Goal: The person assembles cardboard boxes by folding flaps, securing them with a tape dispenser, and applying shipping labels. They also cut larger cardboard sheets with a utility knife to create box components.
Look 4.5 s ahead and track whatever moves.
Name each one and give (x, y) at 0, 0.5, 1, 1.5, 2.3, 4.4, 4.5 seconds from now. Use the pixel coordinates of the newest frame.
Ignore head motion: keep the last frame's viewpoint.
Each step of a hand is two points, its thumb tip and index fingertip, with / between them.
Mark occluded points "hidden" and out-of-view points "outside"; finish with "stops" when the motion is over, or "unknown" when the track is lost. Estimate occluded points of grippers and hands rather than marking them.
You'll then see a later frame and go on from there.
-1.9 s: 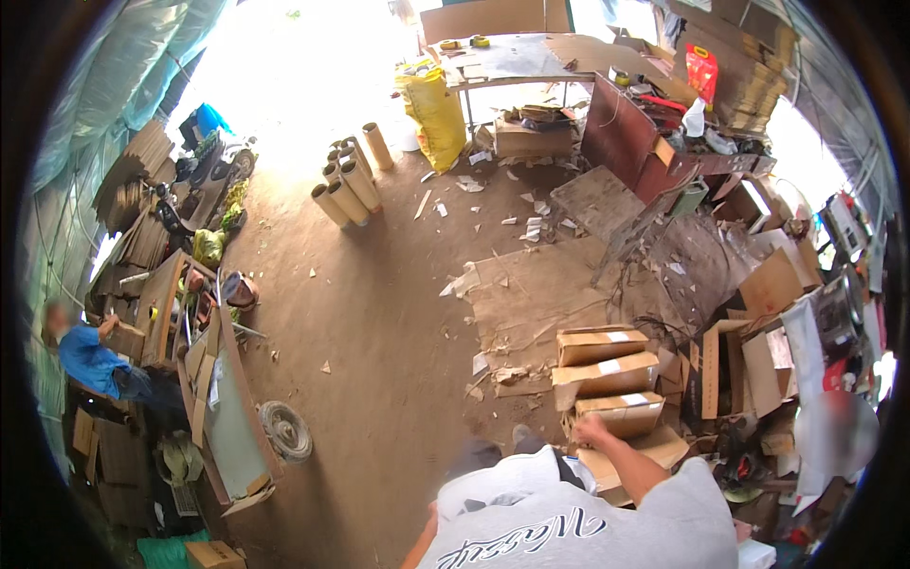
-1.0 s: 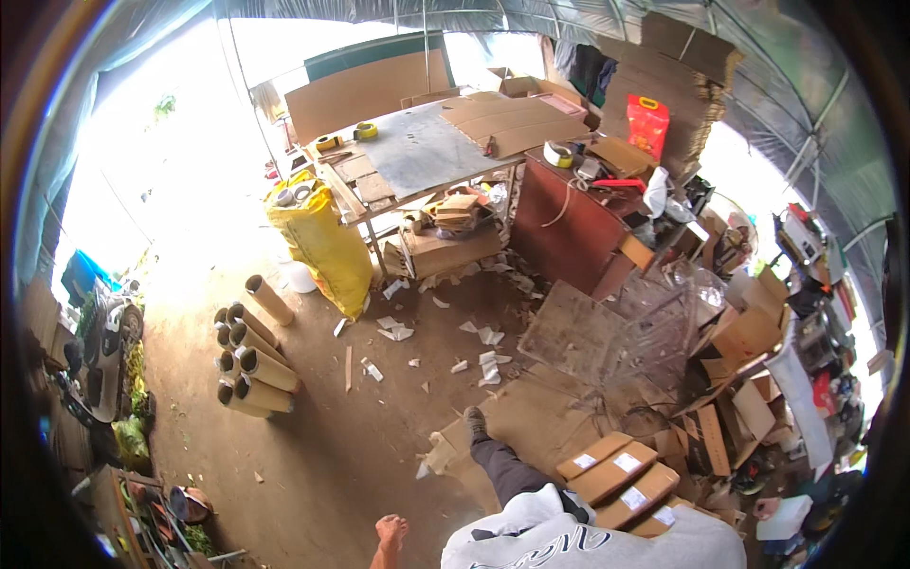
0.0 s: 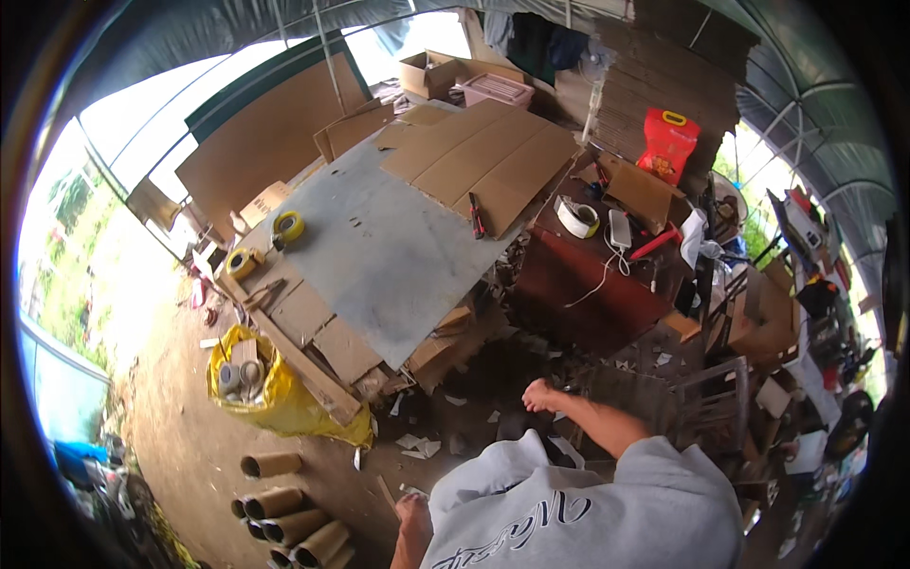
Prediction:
creased cardboard sheet: (479, 159) (479, 159) (479, 159) (493, 158) (456, 199) (428, 227) (428, 227)
red and black handled shears: (476, 216) (476, 216) (513, 216) (527, 218) (500, 264) (336, 387) (329, 403)
left hand: (412, 492)/(416, 492) (426, 480)/(424, 474) (435, 429)/(435, 428) (411, 382)/(414, 384) (371, 268)/(377, 278) (407, 548)/(410, 546) (406, 548)/(408, 546)
right hand: (521, 393)/(524, 399) (495, 232)/(509, 228) (505, 245)/(516, 248) (514, 236)/(521, 241) (493, 307)/(496, 306) (358, 378)/(364, 375) (349, 396)/(355, 393)

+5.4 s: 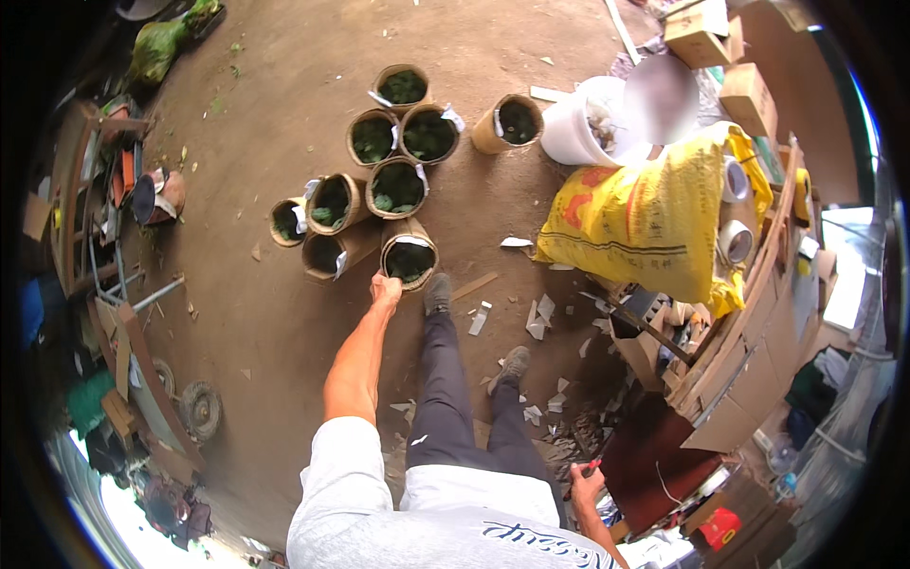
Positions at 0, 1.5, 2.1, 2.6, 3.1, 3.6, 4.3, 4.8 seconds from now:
red and black handled shears: (590, 468) (813, 435) (765, 462) (660, 501) (744, 428) (762, 407) (723, 475) (710, 482)
corrugated cardboard plant tube: (408, 253) (799, 423) (754, 387) (748, 373) (750, 378) (755, 381) (740, 347) (751, 342)
white paper label: (412, 240) hidden (772, 460) (675, 500) hidden hidden hidden hidden
left hand: (392, 280)/(385, 272) (831, 416)/(825, 413) (748, 400)/(778, 383) (740, 391)/(772, 371) (738, 386)/(755, 359) (754, 380)/(750, 348) (759, 351)/(747, 345) (750, 361)/(773, 342)
right hand: (573, 466)/(577, 471) (809, 457)/(809, 449) (768, 471)/(763, 467) (670, 504)/(663, 505) (752, 431)/(750, 425) (768, 403)/(763, 399) (722, 480)/(723, 480) (671, 502)/(674, 502)

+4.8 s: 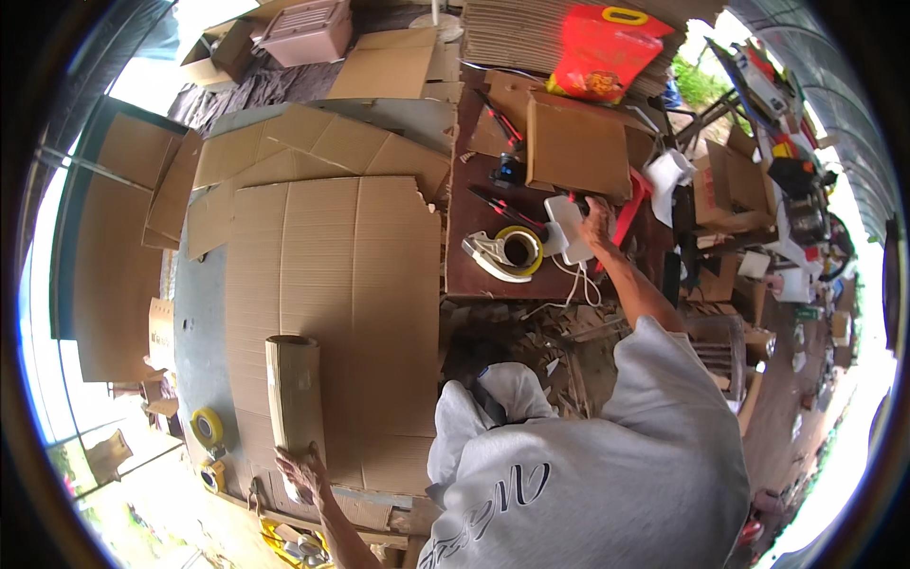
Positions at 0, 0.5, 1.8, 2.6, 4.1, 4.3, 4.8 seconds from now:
creased cardboard sheet: (338, 320) (338, 320) (338, 320) (338, 320) (354, 327) (353, 332) (337, 351)
red and black utility knife: (580, 205) (606, 210) (297, 313) (300, 311) (311, 293) (305, 299) (306, 300)
left hand: (310, 447)/(275, 450) (306, 441)/(272, 442) (308, 444)/(272, 442) (317, 447)/(270, 442) (367, 478)/(379, 490) (363, 479)/(374, 487) (313, 455)/(263, 461)
right hand: (583, 213)/(582, 200) (609, 220)/(613, 207) (313, 312)/(294, 305) (314, 312)/(299, 305) (317, 300)/(308, 291) (316, 300)/(295, 293) (316, 301)/(296, 296)

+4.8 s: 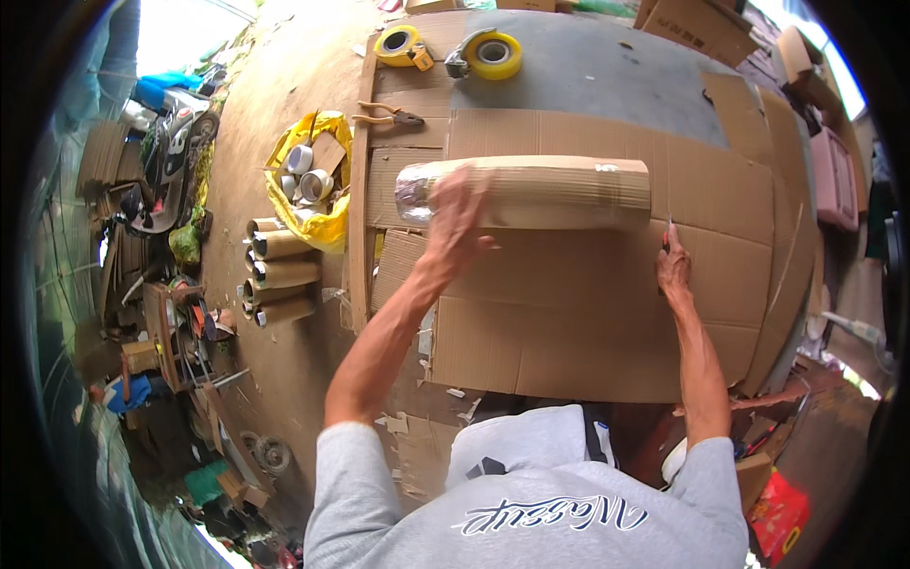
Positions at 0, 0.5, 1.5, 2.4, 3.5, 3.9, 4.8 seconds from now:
corrugated cardboard plant tube: (526, 193) (463, 101) (333, 212) stops
red and black utility knife: (668, 239) (670, 240) (661, 236) (691, 227) (669, 160) (674, 160) (683, 160)
left hand: (496, 242)/(494, 175) (454, 177)/(407, 119) (562, 231)/(558, 198) (576, 203)/(577, 174) (576, 206)/(578, 175) (582, 208)/(583, 175) (603, 180)/(598, 148)
right hand: (667, 253)/(672, 225) (667, 252)/(673, 227) (662, 254)/(668, 228) (691, 238)/(697, 209) (674, 161)/(670, 150) (674, 153)/(671, 156) (671, 153)/(678, 166)

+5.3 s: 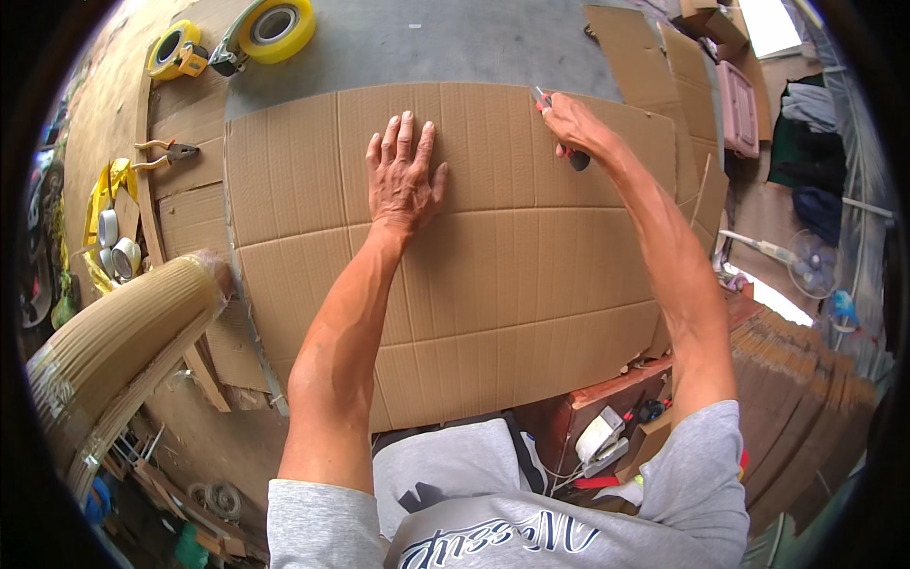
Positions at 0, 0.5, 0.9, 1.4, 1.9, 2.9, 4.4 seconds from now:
red and black utility knife: (555, 119) (550, 124) (550, 125) (552, 143) (549, 169) (551, 229) (548, 264)
left hand: (442, 166)/(431, 125) (444, 163)/(445, 124) (499, 135)/(497, 94) (501, 135)/(497, 94) unknown
right hand: (548, 111)/(550, 118) (538, 100)/(541, 107) (547, 113)/(544, 110) (554, 133)/(545, 117) (555, 160)/(545, 142) (557, 227)/(549, 199) (553, 257)/(547, 243)

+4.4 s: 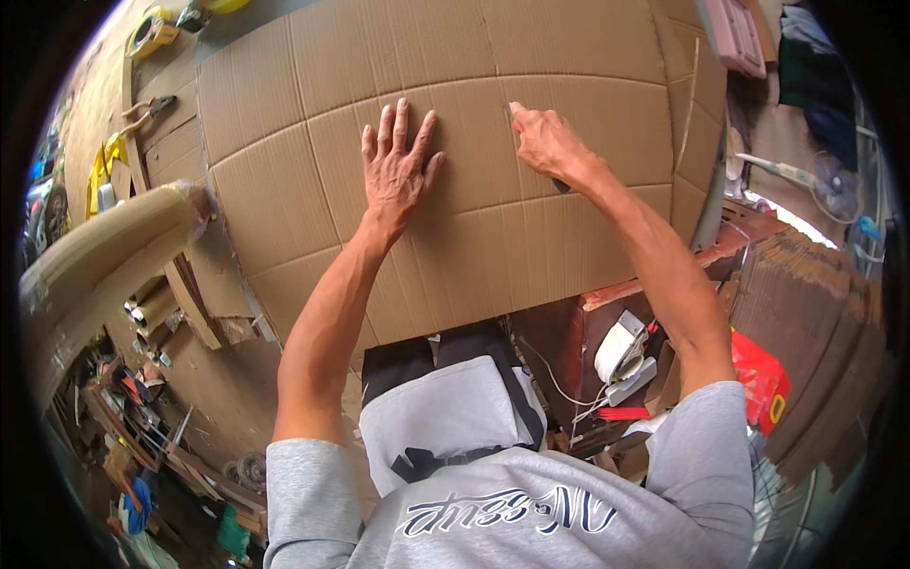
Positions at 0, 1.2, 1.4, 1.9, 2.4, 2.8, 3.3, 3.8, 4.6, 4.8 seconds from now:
creased cardboard sheet: (448, 149) (448, 149) (448, 149) (448, 149) (448, 149) (448, 149) (448, 149) (463, 133) (417, 116) (516, 65)
cardboard offcut with torn corner: hidden hidden hidden hidden hidden hidden hidden hidden (706, 180) (774, 206)
red and black utility knife: (526, 137) (533, 196) (539, 221) (543, 243) (538, 254) (611, 297) (665, 333) hidden hidden hidden
left hand: (442, 152)/(434, 112) (457, 191)/(443, 149) (458, 191)/(444, 148) (468, 216)/(452, 172) unknown
right hand: (529, 126)/(522, 116) (533, 192)/(535, 185) (540, 216)/(535, 202) (544, 240)/(539, 227) (540, 255)/(536, 240) (531, 397)/(532, 392) (656, 340)/(658, 339) (568, 276)/(572, 272) (653, 271)/(642, 252) (667, 279)/(667, 281)

